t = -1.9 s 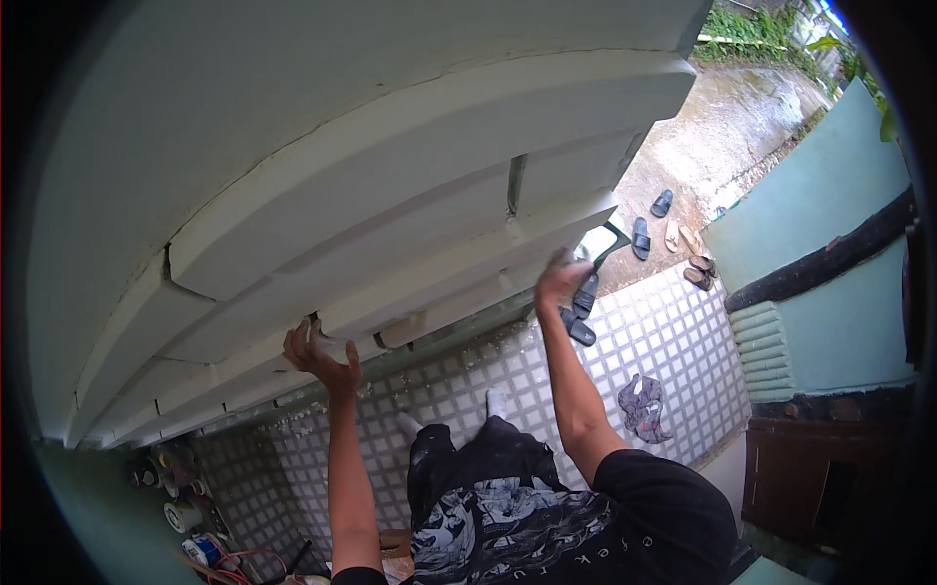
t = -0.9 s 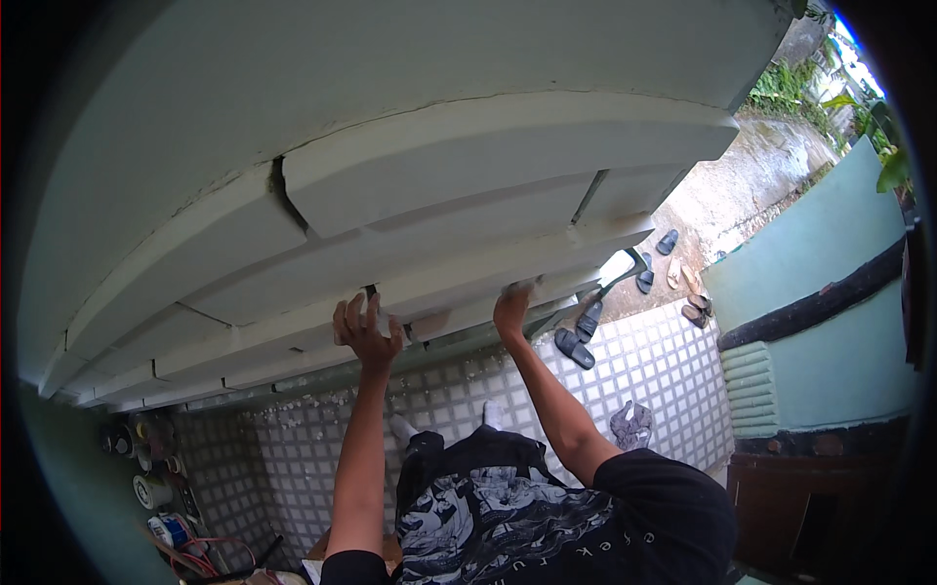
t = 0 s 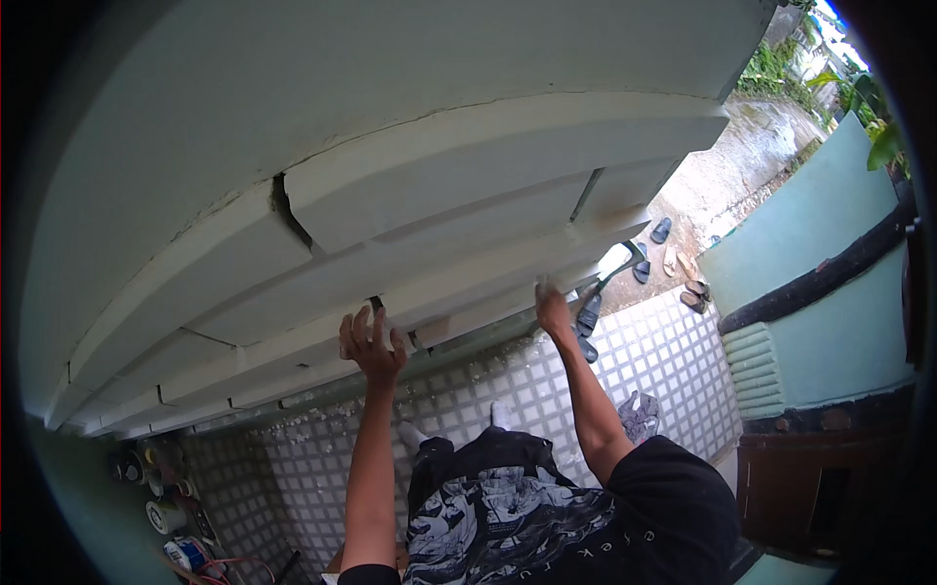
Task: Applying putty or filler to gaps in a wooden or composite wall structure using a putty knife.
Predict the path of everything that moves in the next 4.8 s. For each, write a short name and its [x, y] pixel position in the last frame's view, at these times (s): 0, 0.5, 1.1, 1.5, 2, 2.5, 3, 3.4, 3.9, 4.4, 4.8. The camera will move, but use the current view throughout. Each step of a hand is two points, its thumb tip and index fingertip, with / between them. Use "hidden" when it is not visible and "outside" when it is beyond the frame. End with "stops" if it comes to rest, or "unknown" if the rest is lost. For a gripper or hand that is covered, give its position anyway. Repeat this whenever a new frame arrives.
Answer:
narrow putty-covered putty knife: [542, 282] [546, 281] [548, 286] [517, 325] [472, 348] [569, 299] [559, 281] [631, 292] [605, 282] [585, 279] [602, 273]
right hand: [531, 288]/[537, 288] [545, 280]/[549, 275] [551, 296]/[551, 293] [518, 333]/[519, 331] [494, 352]/[494, 348] [570, 318]/[571, 317] [576, 300]/[574, 296] [615, 296]/[615, 302] [610, 297]/[612, 301] [595, 287]/[600, 291] [601, 279]/[600, 289]

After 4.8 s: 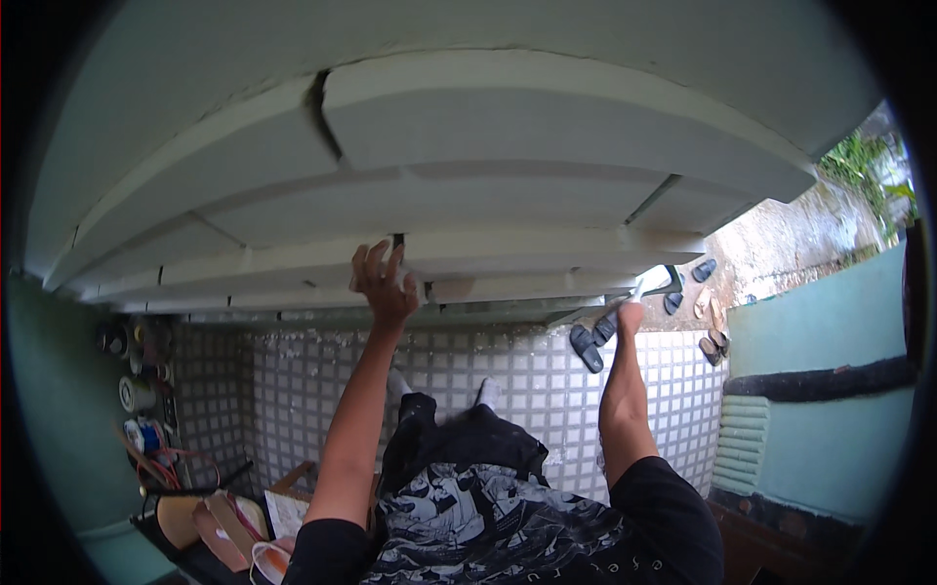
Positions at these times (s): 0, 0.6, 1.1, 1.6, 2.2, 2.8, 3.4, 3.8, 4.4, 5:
narrow putty-covered putty knife: [637, 291] [523, 318] [484, 296] [438, 315] [466, 311] [464, 313] [507, 295] [465, 326] [536, 311] [562, 311]
left hand: [411, 274]/[399, 246] [414, 278]/[400, 251] [369, 298]/[367, 259] [278, 278]/[267, 251] [279, 283]/[272, 259] [268, 277]/[262, 256] [263, 280]/[255, 256] [268, 277]/[257, 254] [275, 274]/[260, 251] [271, 278]/[252, 254]
right hand: [633, 297]/[629, 306] [524, 331]/[532, 333] [469, 314]/[471, 308] [428, 327]/[434, 325] [457, 320]/[462, 321] [455, 324]/[466, 331] [489, 319]/[491, 322] [476, 333]/[482, 337] [525, 329]/[528, 332] [544, 327]/[543, 330]

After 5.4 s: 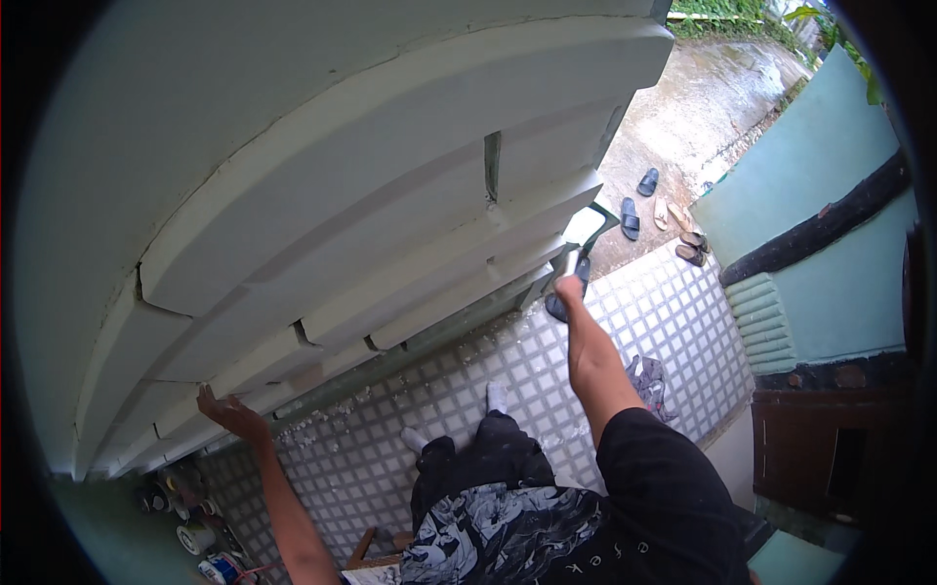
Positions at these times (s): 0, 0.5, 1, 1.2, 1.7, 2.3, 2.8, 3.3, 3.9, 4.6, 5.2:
narrow putty-covered putty knife: [571, 265] [520, 337] [426, 374] [472, 319] [424, 332] [370, 419] [422, 327] [404, 340] [366, 394] [357, 402] [307, 420]
left hand: [232, 390]/[209, 380] [233, 388]/[211, 376] [235, 392]/[213, 384] [240, 386]/[216, 380] [258, 389]/[237, 366] [260, 386]/[247, 361] [252, 388]/[237, 367] [253, 382]/[230, 372] [261, 373]/[221, 372] [317, 454]/[296, 441] [305, 510]/[290, 507]
right hand: [559, 285]/[561, 285] [533, 346]/[532, 345] [443, 377]/[446, 375] [456, 341]/[456, 345] [417, 352]/[419, 344] [386, 414]/[390, 412] [413, 346]/[424, 349] [393, 352]/[405, 365] [386, 400]/[393, 395] [361, 403]/[372, 394] [309, 419]/[325, 414]

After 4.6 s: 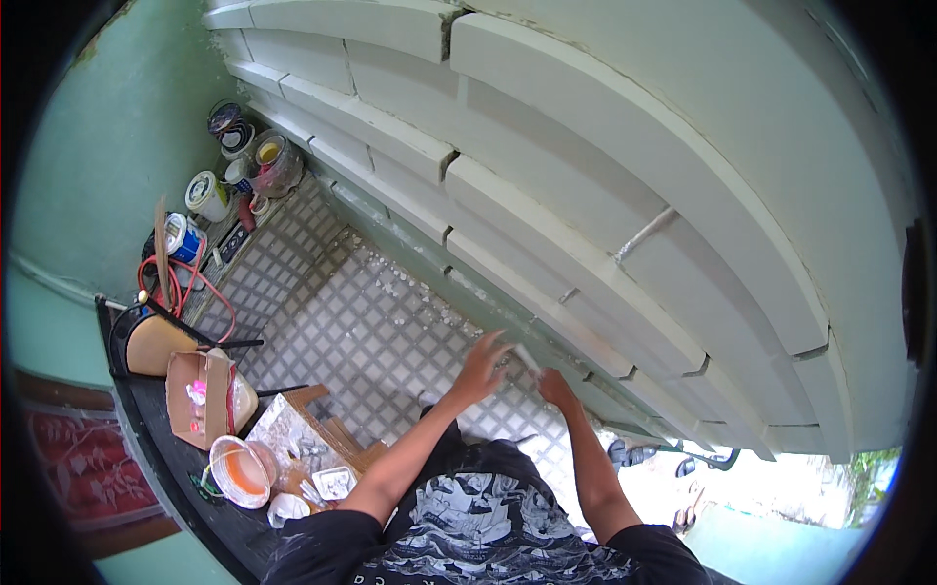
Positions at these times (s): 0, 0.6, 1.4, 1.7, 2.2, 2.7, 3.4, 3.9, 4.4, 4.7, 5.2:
narrow putty-covered putty knife: [529, 361] [483, 319] [461, 267] [452, 261] [443, 253] [443, 267] [446, 275] [428, 282] [387, 257] [443, 160] [435, 186]
left hand: [502, 370]/[509, 344] [384, 363]/[372, 342] [353, 294]/[337, 275] [354, 271]/[344, 252] [324, 267]/[324, 255] [281, 270]/[282, 259] [298, 235]/[295, 219] [341, 143]/[335, 105] [336, 223]/[345, 198] [318, 149]/[323, 128] [357, 136]/[358, 111]
right hand: [535, 369]/[542, 371] [491, 324]/[498, 336] [444, 286]/[454, 296] [442, 270]/[450, 284] [421, 266]/[432, 281] [430, 268]/[431, 279] [433, 271]/[424, 284] [426, 279]/[432, 290] [391, 261]/[400, 262] [417, 176]/[434, 172] [426, 192]/[435, 192]

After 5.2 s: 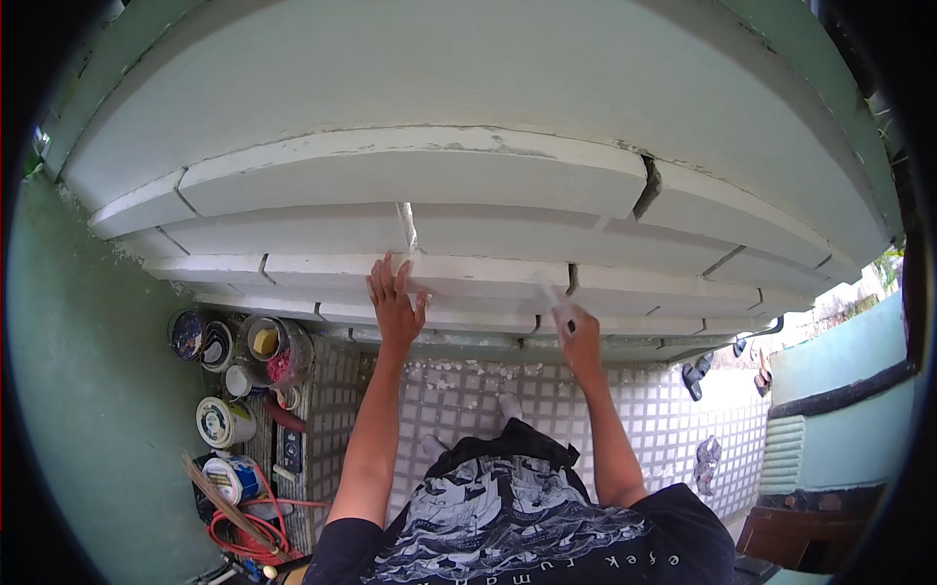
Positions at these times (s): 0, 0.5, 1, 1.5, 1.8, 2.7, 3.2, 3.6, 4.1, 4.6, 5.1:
narrow putty-covered putty knife: [558, 301] [617, 294] [577, 314] [565, 303] [564, 293] [555, 312] [562, 296] [559, 306] [525, 354] [542, 330] [553, 293]
left hand: [422, 289]/[406, 262] [423, 288]/[401, 264] [420, 289]/[400, 266] [416, 290]/[400, 265] [414, 290]/[399, 266] [412, 290]/[396, 267] [412, 290]/[396, 267] [413, 289]/[395, 267] [411, 290]/[394, 266] [419, 285]/[401, 262] [409, 329]/[386, 307]
right hand: [557, 312]/[558, 305] [602, 299]/[605, 284] [570, 334]/[568, 329] [568, 313]/[561, 323] [563, 305]/[556, 327] [557, 307]/[549, 331] [563, 308]/[552, 330] [560, 306]/[551, 330] [526, 359]/[520, 378] [535, 336]/[537, 344] [544, 314]/[547, 298]

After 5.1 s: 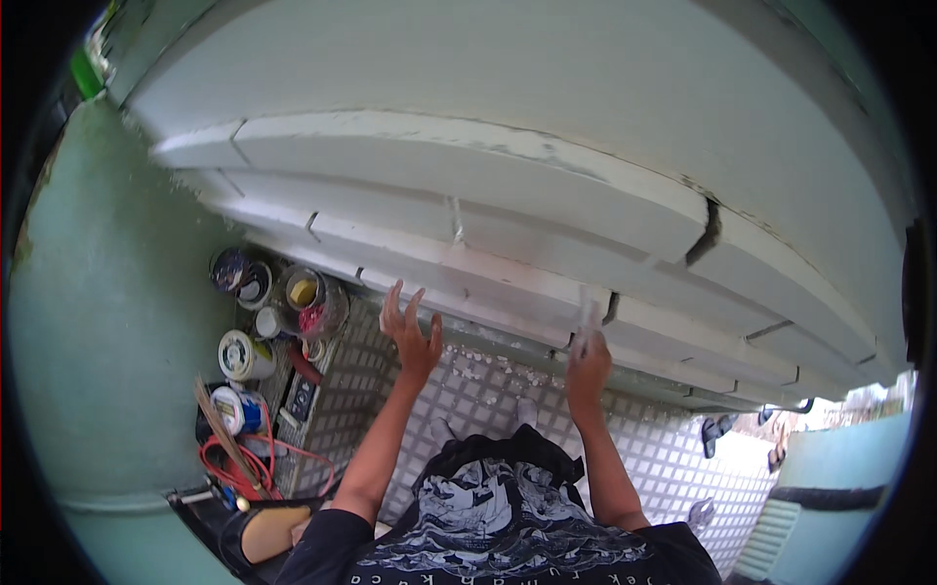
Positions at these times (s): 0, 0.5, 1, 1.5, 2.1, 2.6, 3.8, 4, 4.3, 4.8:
narrow putty-covered putty knife: [589, 317] [490, 332] [429, 321] [662, 275] [791, 288] [807, 301] [870, 350] [879, 367] [889, 384] [859, 390]
left hand: [436, 318]/[419, 292] [398, 413]/[388, 399] [376, 403]/[371, 391] [400, 379]/[400, 368] [501, 371]/[496, 357] [695, 313]/[699, 270] [741, 249]/[738, 224] [705, 222]/[692, 200] [730, 230]/[716, 201] [861, 353]/[867, 333]
right hand: [574, 337]/[581, 321] [485, 326]/[483, 313] [452, 344]/[447, 319] [664, 307]/[681, 285] [776, 311]/[790, 292] [812, 329]/[822, 312] [868, 365]/[875, 353] [877, 373]/[882, 364] [887, 391]/[889, 388] [865, 397]/[864, 392]

